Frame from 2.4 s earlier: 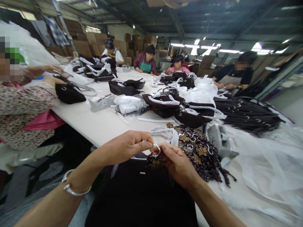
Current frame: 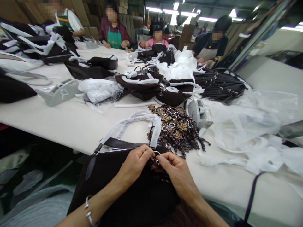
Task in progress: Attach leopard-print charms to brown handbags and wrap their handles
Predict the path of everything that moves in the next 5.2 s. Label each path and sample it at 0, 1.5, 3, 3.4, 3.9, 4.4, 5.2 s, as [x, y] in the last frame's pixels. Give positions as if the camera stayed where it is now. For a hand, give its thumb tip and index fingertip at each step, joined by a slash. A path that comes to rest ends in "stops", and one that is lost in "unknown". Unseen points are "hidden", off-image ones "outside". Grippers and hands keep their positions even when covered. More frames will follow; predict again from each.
dark brown handbag: [128, 188] [127, 182] [123, 188] [123, 194] [123, 190] stops
leopard-print charm with braided cord: [160, 169] [150, 163] [151, 167] [148, 166] [149, 168] [145, 165] [144, 168]
left hand: [152, 149]/[152, 156] [152, 141]/[149, 146] [152, 167]/[151, 175] [143, 162]/[143, 159] [152, 166]/[146, 161] [149, 166]/[148, 162] [143, 160]/[148, 159]
right hand: [158, 155]/[157, 162] [155, 147]/[158, 156] [170, 161]/[166, 163] [174, 159]/[174, 161] [162, 161]/[160, 166] [157, 158]/[155, 163] [153, 157]/[151, 162]

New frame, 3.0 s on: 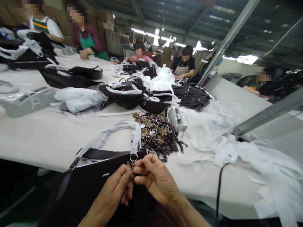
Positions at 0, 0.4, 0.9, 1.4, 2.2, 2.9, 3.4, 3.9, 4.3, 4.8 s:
dark brown handbag: [102, 192] [103, 203] [103, 200] [103, 200] [102, 201] [101, 202] [102, 202] [101, 198] [102, 198] [105, 198]
leopard-print charm with braided cord: [131, 169] [130, 171] [131, 172] [127, 170] [126, 174] [126, 173] [126, 173] [128, 173] [124, 171] [124, 170]
left hand: [133, 170]/[133, 179] [125, 167]/[126, 165] [134, 171]/[128, 167] [131, 171]/[130, 167] [125, 166]/[131, 165] [126, 166]/[130, 166] [126, 165]/[130, 166] [127, 161]/[127, 167] [118, 150]/[120, 155] [125, 152]/[125, 153]
right hand: [147, 159]/[145, 163] [152, 159]/[152, 161] [142, 164]/[141, 168] [139, 161]/[137, 167] [135, 162]/[133, 166] [135, 163]/[132, 165] [135, 160]/[132, 164] [136, 160]/[133, 162] [135, 153]/[136, 152] [132, 145]/[131, 146]

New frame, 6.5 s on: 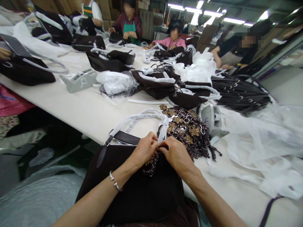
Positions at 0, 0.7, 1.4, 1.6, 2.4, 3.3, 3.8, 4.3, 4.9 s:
leopard-print charm with braided cord: [151, 164] [153, 165] [155, 161] [153, 160] [151, 161] [160, 166] [165, 165] stops
left hand: [159, 144]/[157, 142] [155, 146]/[159, 143] [158, 145]/[158, 143] [160, 143]/[159, 142] [162, 145]/[161, 144] [167, 148]/[171, 149] [169, 149]/[169, 152] [169, 145]/[166, 148] [169, 147]/[169, 150]
right hand: [162, 147]/[161, 148] [163, 149]/[162, 149] [161, 134]/[164, 141] [163, 132]/[163, 139] [162, 147]/[159, 147] [173, 149]/[171, 152] [181, 157]/[178, 162] [183, 145]/[179, 144] [174, 148]/[170, 146]

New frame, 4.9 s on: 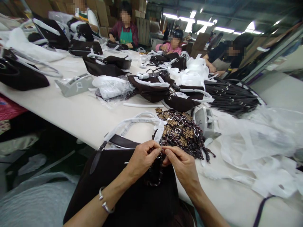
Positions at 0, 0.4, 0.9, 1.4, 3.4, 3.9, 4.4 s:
dark brown handbag: [125, 189] [125, 189] [125, 189] [125, 189] [109, 147] outside [111, 132]
leopard-print charm with braided cord: [156, 168] [157, 169] [157, 168] [156, 169] [131, 140] stops
left hand: [161, 149]/[162, 153] [162, 150]/[162, 154] [162, 151]/[161, 156] [162, 151]/[162, 157] [19, 145]/[45, 138] outside/[26, 136] [97, 123]/[107, 121]
right hand: [166, 151]/[162, 149] [166, 151]/[161, 149] [164, 151]/[165, 153] [165, 153]/[164, 154] unknown

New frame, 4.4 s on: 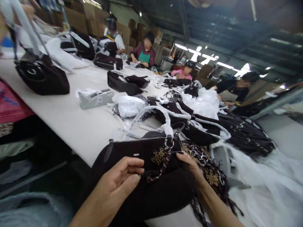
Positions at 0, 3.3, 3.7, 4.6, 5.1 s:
dark brown handbag: [140, 177] hidden outside stops
leopard-print charm with braided cord: [161, 159] hidden hidden [173, 163] [175, 159]
white foam wrapping sheet: hidden [285, 147] outside outside [160, 208]
right hand: [176, 153]/[172, 149] outside/[289, 148] [220, 212]/[204, 199] outside/[193, 189] [180, 185]/[181, 182]

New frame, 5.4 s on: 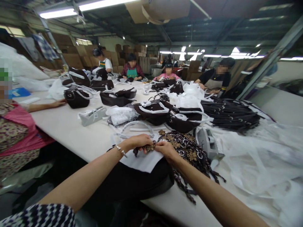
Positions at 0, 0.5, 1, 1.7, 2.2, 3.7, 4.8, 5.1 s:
leopard-print charm with braided cord: [147, 149] [148, 151] [149, 149] [147, 160] [148, 160] hidden [139, 170] [136, 174]
white foam wrapping sheet: [141, 160] [142, 168] [133, 170] [140, 183] [146, 183] [141, 184] [132, 186] [132, 187]
left hand: [155, 144]/[152, 145] [154, 143]/[152, 145] [154, 147]/[152, 145] [152, 154]/[148, 153] [149, 157]/[146, 155] [146, 173]/[152, 164] [147, 161]/[146, 162] [145, 164]/[144, 162]
right hand: [153, 148]/[156, 147] [149, 163]/[150, 150] [147, 157]/[148, 155] [153, 154]/[151, 154] [151, 162]/[150, 155] [149, 158]/[152, 159] [155, 166]/[147, 169] [152, 165]/[147, 169]

